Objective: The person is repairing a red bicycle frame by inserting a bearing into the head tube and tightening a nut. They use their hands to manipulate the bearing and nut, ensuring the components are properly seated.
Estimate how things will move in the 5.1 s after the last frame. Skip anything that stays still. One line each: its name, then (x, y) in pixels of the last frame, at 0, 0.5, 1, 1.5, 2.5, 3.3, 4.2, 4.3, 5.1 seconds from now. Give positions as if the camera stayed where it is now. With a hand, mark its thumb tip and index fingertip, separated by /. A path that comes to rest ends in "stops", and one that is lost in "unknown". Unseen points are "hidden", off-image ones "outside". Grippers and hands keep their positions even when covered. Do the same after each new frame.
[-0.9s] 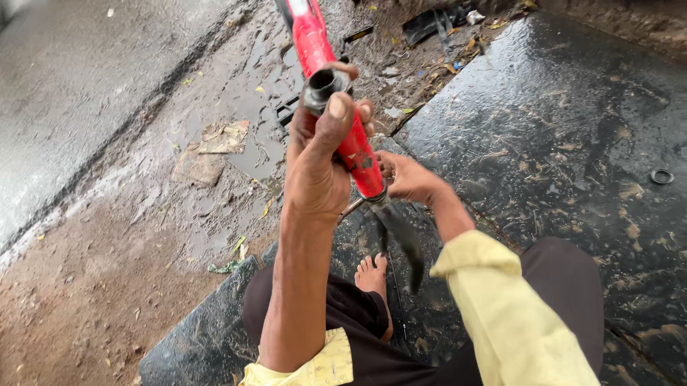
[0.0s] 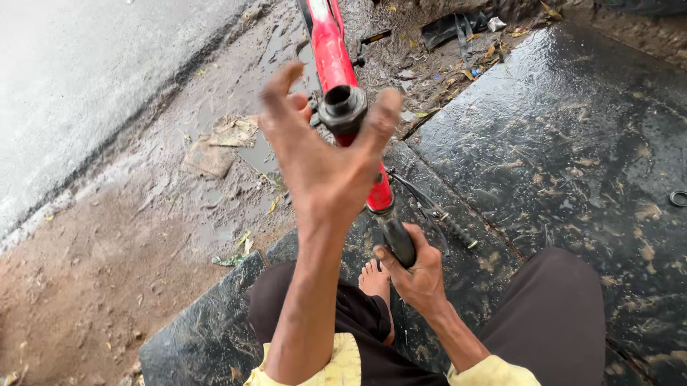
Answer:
red bicycle frame: (338, 75) (331, 66) (322, 70) (326, 78) (332, 73) (307, 46) (381, 206) (385, 209) (373, 108)
black bicycle fork: (395, 234) (394, 239) (374, 218) (390, 247) (379, 231) (375, 237) (391, 232) stops
metal headset nut: (343, 109) (337, 122) (303, 117) (327, 117) (334, 117) (326, 118) (341, 111) (349, 115) (376, 149)
left hand: (402, 103)/(307, 67) (379, 94)/(365, 101) (344, 95)/(304, 71) (371, 103)/(342, 87) (382, 105)/(356, 80) (370, 105)/(354, 99) (411, 87)/(375, 74) (421, 93)/(385, 87) (393, 144)/(341, 115)
right hand: (376, 249)/(391, 232) (385, 255)/(392, 244) (378, 248)/(428, 202) (391, 293)/(395, 211) (402, 233)/(386, 209) (374, 271)/(403, 198) (393, 234)/(404, 206) (396, 235)/(403, 208) (416, 243)/(399, 229)

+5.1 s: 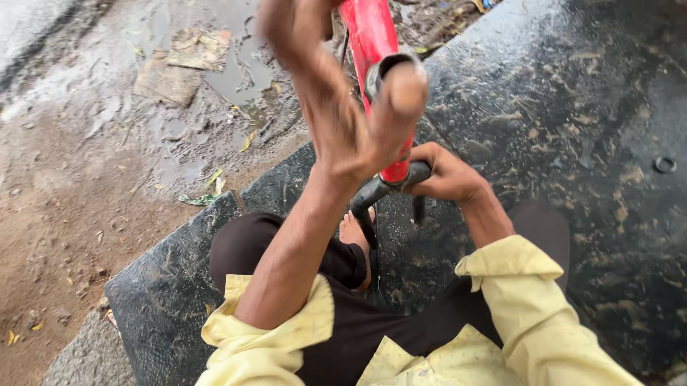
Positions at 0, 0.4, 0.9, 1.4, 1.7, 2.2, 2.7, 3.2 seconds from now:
red bicycle frame: (374, 45) (369, 103) (378, 98) (372, 88) (369, 51) (383, 64) (395, 79) (395, 79)
black bicycle fork: (389, 184) (407, 172) (399, 169) (402, 166) (414, 184) (427, 189) (413, 192) (413, 192)
metal headset nut: (393, 79) (375, 57) stops
left hand: (408, 78)/(352, 38) (393, 120)/(337, 70) (412, 102)/(375, 38) (407, 105)/(367, 39) (422, 129)/(391, 69) (447, 162)/(394, 75) (294, 74)/(225, 9) (124, 94)/(186, 25)
right hand: (404, 195)/(389, 180) (392, 190)/(382, 170) (402, 168)/(405, 167) (403, 173)/(411, 173) (408, 185)/(405, 180) (412, 190)/(414, 185) (525, 157)/(528, 151) (473, 150)/(475, 143)

